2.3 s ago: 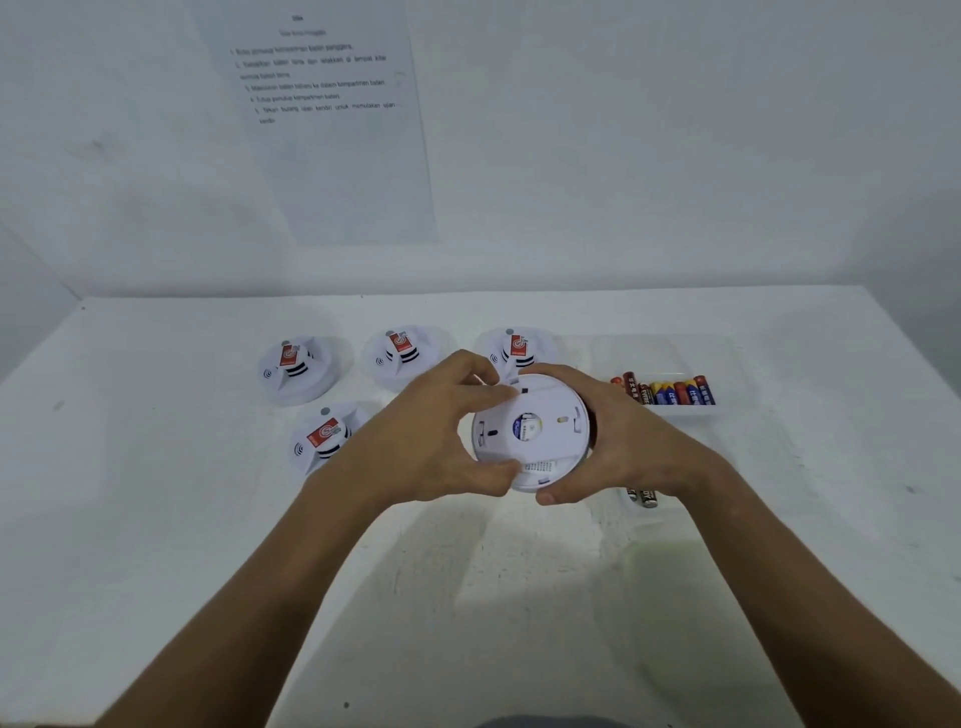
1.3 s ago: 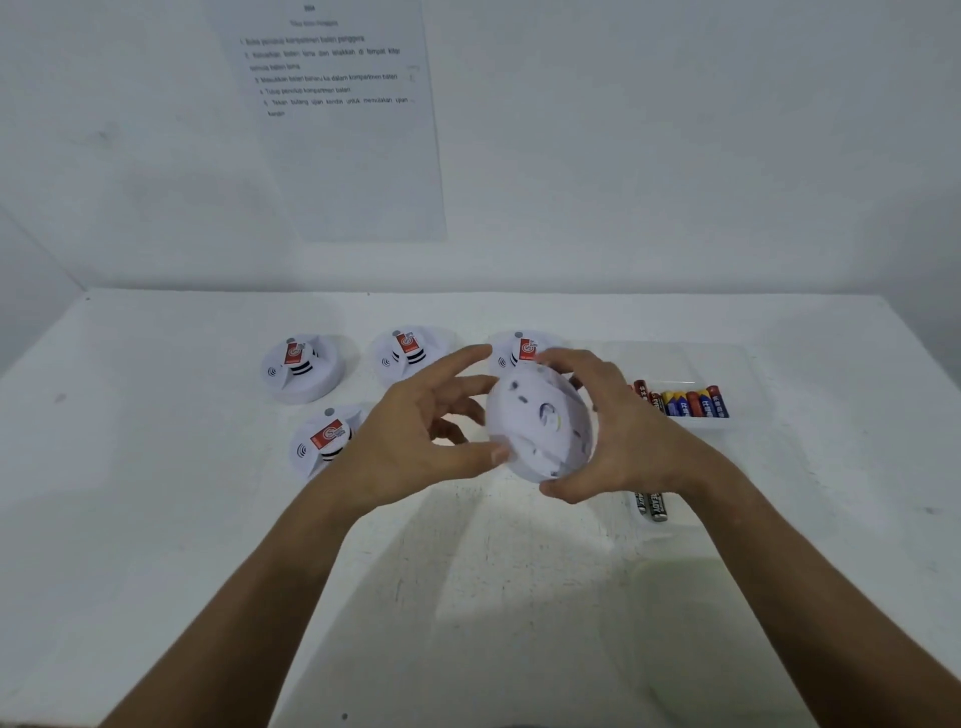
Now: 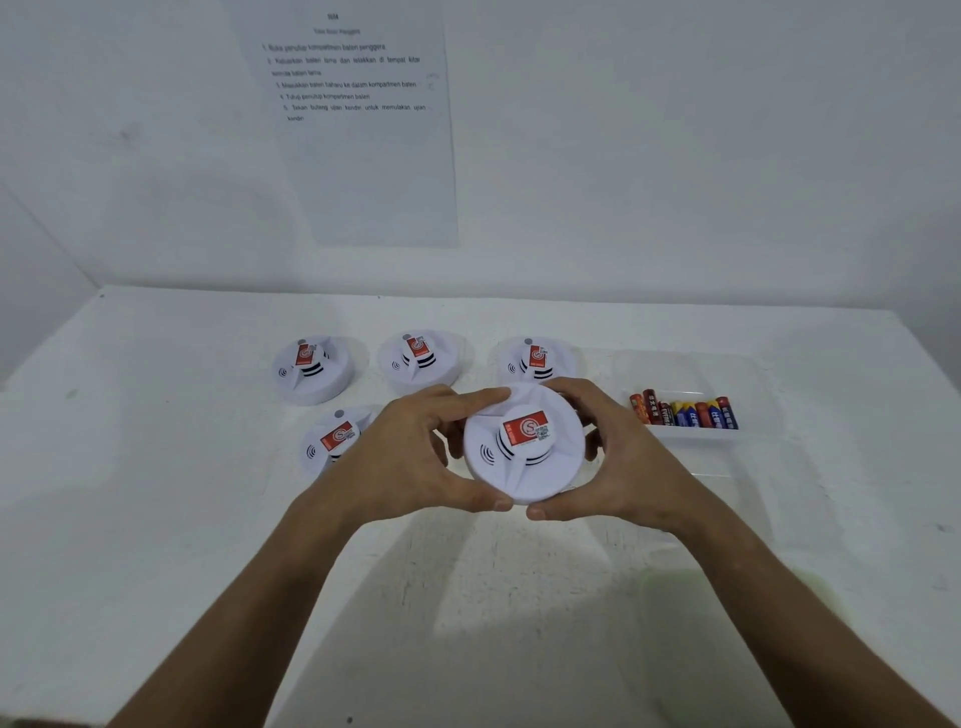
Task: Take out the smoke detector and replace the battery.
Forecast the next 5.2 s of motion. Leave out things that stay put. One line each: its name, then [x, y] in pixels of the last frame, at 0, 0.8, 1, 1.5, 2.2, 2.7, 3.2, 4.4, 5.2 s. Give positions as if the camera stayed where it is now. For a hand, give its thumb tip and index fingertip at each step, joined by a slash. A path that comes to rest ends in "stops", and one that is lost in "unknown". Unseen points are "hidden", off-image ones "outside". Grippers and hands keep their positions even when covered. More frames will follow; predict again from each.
white round smoke detector: [524, 441] [521, 432] [520, 424] [521, 426] [507, 432] [506, 428] [503, 429] [469, 434] [400, 486]
left hand: [506, 497]/[507, 387] [503, 489]/[503, 383] [508, 487]/[498, 369] [509, 491]/[505, 377] [498, 490]/[490, 383] [496, 491]/[490, 382] [493, 492]/[488, 384] [468, 486]/[457, 406] [393, 447]/[368, 390]
right hand: [528, 510]/[530, 390] [523, 505]/[527, 386] [525, 501]/[528, 377] [521, 507]/[522, 377] [510, 508]/[513, 383] [508, 504]/[512, 382] [506, 504]/[509, 389] [479, 502]/[491, 406] [423, 471]/[452, 377]

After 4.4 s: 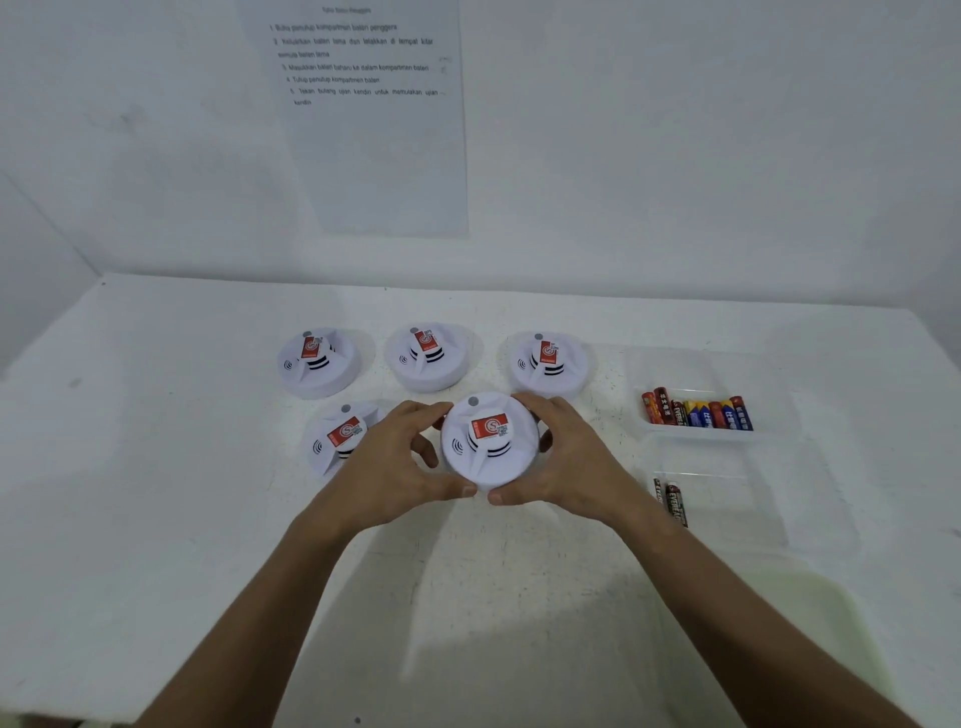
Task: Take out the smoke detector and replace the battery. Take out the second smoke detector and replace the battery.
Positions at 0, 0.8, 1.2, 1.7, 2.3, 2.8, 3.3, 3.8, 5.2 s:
white round smoke detector: [342, 437] [342, 437] [323, 452] [347, 458] [436, 488] [448, 498] [428, 519] [402, 535] [767, 506]
white oblong mounting plate: hidden hidden hidden hidden [462, 446] [469, 450] [452, 464] [434, 476] [352, 542]
left hand: [479, 484]/[467, 402] [402, 444]/[377, 385] [343, 498]/[327, 434] [347, 477]/[339, 399] [428, 508]/[429, 416] [454, 522]/[439, 436] [433, 545]/[408, 459] [416, 549]/[391, 475] [666, 523]/[661, 478]
right hand: [490, 501]/[502, 402] [433, 469]/[463, 372] [347, 497]/[366, 392] [380, 502]/[360, 389] [461, 545]/[446, 402] [463, 542]/[460, 409] [454, 553]/[440, 429] [435, 576]/[419, 448] [702, 571]/[687, 417]

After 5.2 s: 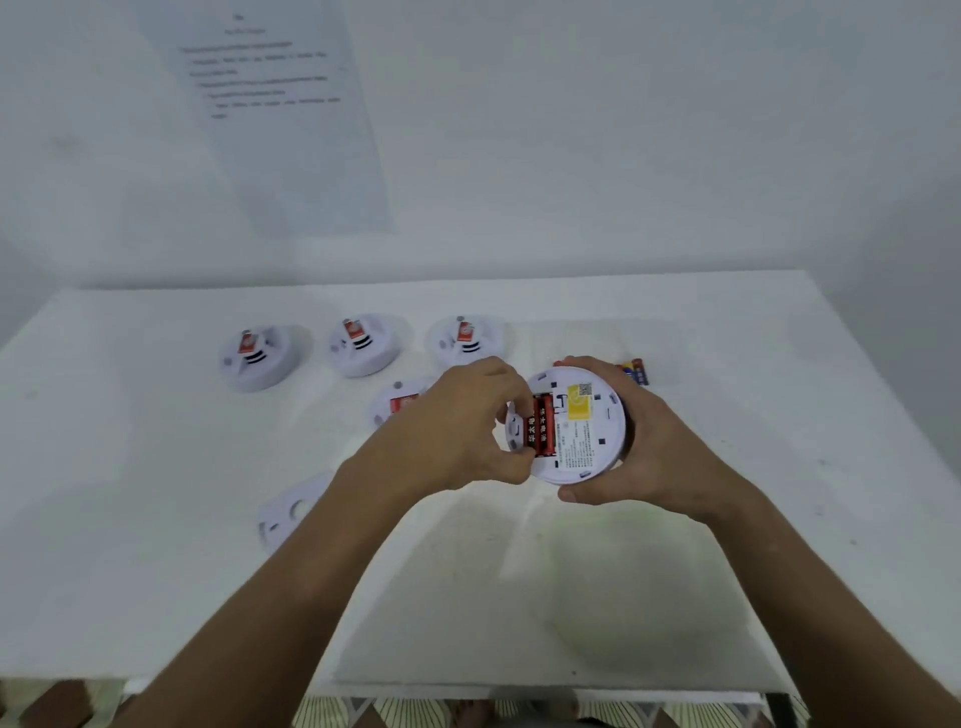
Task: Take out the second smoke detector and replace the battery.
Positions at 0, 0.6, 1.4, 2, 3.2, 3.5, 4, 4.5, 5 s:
white round smoke detector: [569, 425] [661, 412] [703, 403] [698, 405] [668, 404] [662, 410] [662, 411] [671, 408] [708, 399]
red and black AA battery: [532, 425] [620, 413] [601, 433] [589, 456] [609, 452] stops
red and black AA battery: [547, 425] [641, 410] [692, 397] [686, 399] [657, 399] [646, 402] [644, 383] [656, 385] [616, 415]
left hand: [534, 459]/[530, 422] [618, 429]/[618, 410] [604, 422]/[607, 421] [593, 430]/[584, 429] [656, 416]/[657, 372] [644, 422]/[640, 382] [641, 425]/[636, 403] [645, 372]/[637, 388] [607, 397]/[610, 393]
right hand: [562, 496]/[557, 370] [651, 474]/[644, 368] [692, 466]/[700, 363] [687, 468]/[696, 366] [661, 466]/[657, 358] [655, 470]/[647, 364] [652, 468]/[655, 366] [663, 465]/[657, 360] [702, 460]/[702, 352]

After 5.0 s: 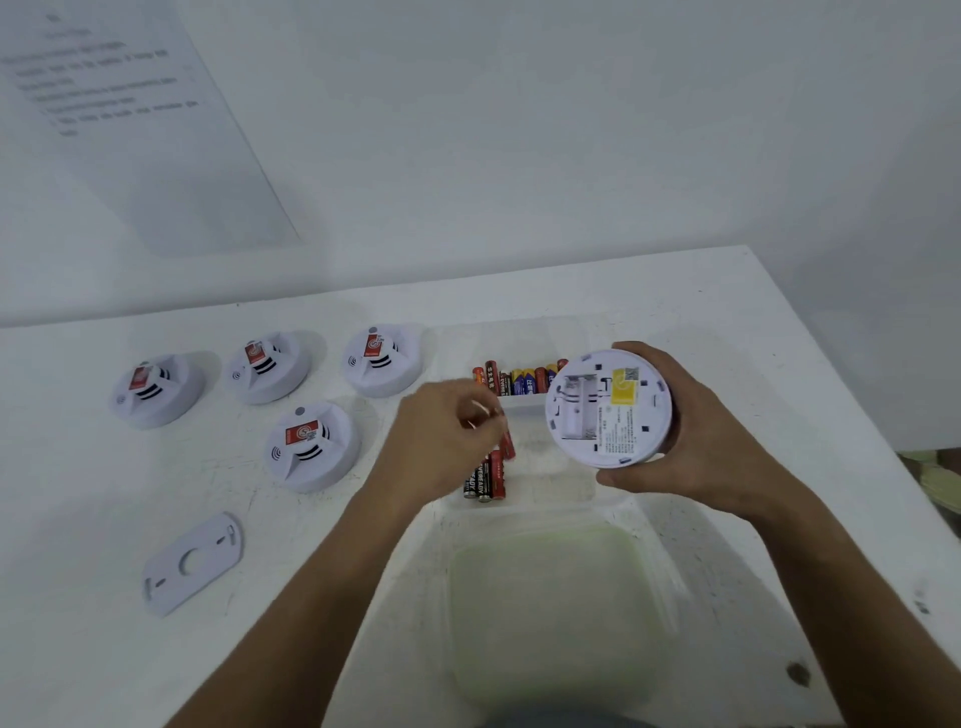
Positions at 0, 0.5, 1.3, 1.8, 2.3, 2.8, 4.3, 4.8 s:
white round smoke detector: [608, 410] [600, 414] [594, 410] [580, 403] [574, 407] [575, 404] [581, 393] [581, 394]
red and black AA battery: [505, 437] [521, 468] stops
orange AA battery: [479, 377] [479, 377] [479, 381] [496, 334] [544, 394] [552, 403] [564, 391] [563, 392]
left hand: [502, 414]/[505, 409] [509, 439]/[503, 424] [488, 381]/[478, 362] [494, 324]/[489, 315] [543, 372]/[539, 353] [558, 460]/[556, 365] [502, 371]/[487, 348] [491, 369]/[488, 359]
right hand: [602, 480]/[602, 356] [595, 488]/[594, 363] [590, 483]/[586, 359] [573, 477]/[573, 353] [565, 479]/[560, 352] [570, 476]/[564, 351] [575, 462]/[575, 349] [573, 461]/[576, 348]

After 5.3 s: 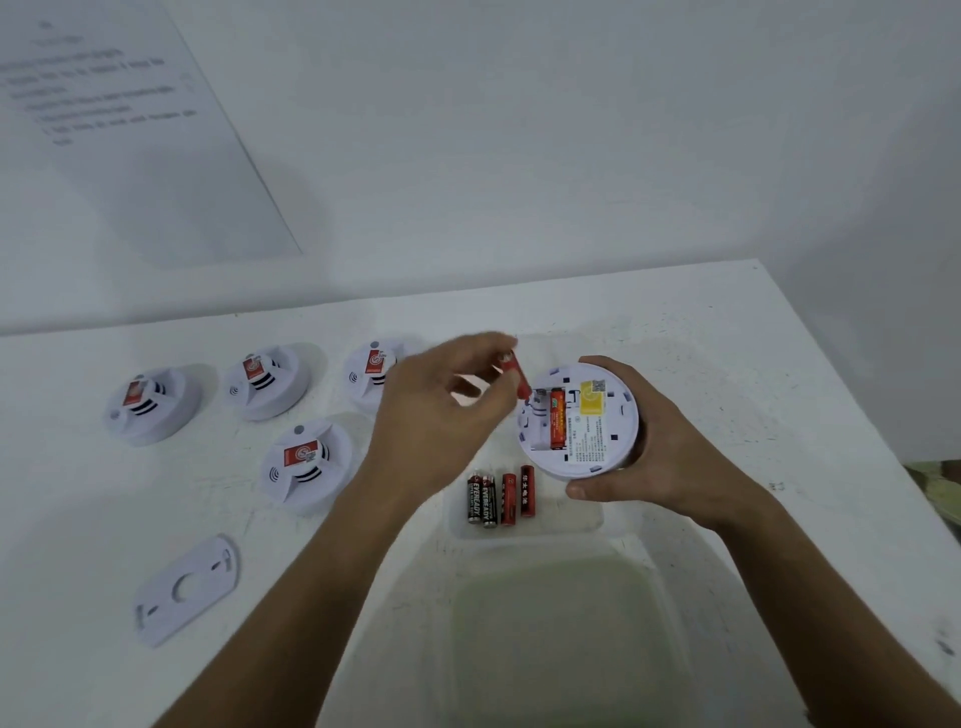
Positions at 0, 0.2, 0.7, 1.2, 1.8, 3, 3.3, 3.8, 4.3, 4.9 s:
white round smoke detector: [578, 420] [571, 420] [537, 427] [343, 474] [229, 542] [74, 556] [82, 533] [99, 506] [108, 487] [81, 501]
white oblong mounting plate: [186, 588] [186, 588] [186, 588] [186, 588] [212, 576] [122, 533] [146, 510] [162, 489] hidden hidden
orange AA battery: [557, 417] [547, 419] [514, 423] [321, 478] [211, 543] hidden hidden hidden hidden hidden
red and black AA battery: [515, 374] [528, 416] [493, 426] [292, 485] [187, 549] hidden hidden hidden hidden hidden
left hand: [512, 372]/[516, 337] [521, 413]/[527, 389] [501, 455]/[475, 395] [296, 506]/[268, 443] [181, 625]/[169, 539] [31, 613]/[60, 506] [22, 596]/[79, 492] [24, 555]/[73, 439] [62, 561]/[86, 443] [27, 569]/[68, 449]
right hand: [571, 493]/[571, 373] [561, 493]/[561, 373] [532, 504]/[529, 373] [358, 559]/[328, 424] [221, 634]/[223, 491] [84, 635]/[95, 491] [89, 612]/[89, 476] [114, 571]/[117, 439] [100, 556]/[131, 430] [82, 567]/[122, 436]

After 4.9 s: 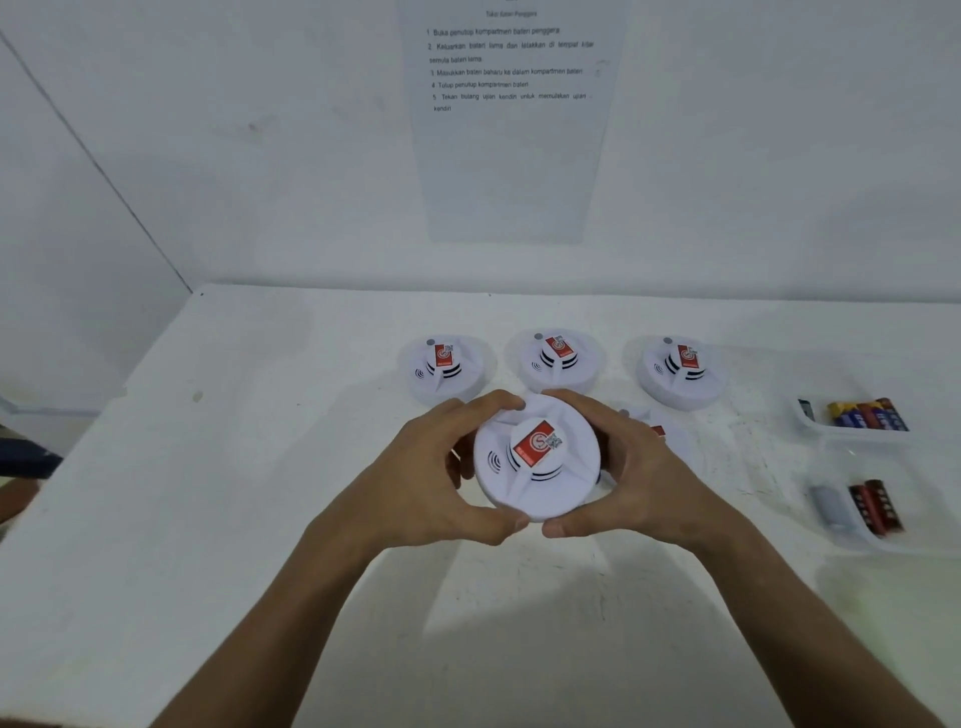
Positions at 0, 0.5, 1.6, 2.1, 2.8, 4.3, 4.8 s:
white round smoke detector: [536, 456] [539, 454] [539, 449] [539, 449] [541, 445] [529, 437] [511, 445]
left hand: [525, 517]/[527, 404] [530, 511]/[532, 402] [534, 506]/[517, 381] [544, 511]/[531, 385] [546, 506]/[533, 386] [529, 496]/[521, 386] [516, 499]/[505, 408]
right hand: [539, 523]/[535, 399] [541, 519]/[537, 396] [545, 516]/[535, 390] [545, 515]/[537, 393] [546, 511]/[538, 390] [532, 498]/[537, 381] [513, 494]/[523, 421]

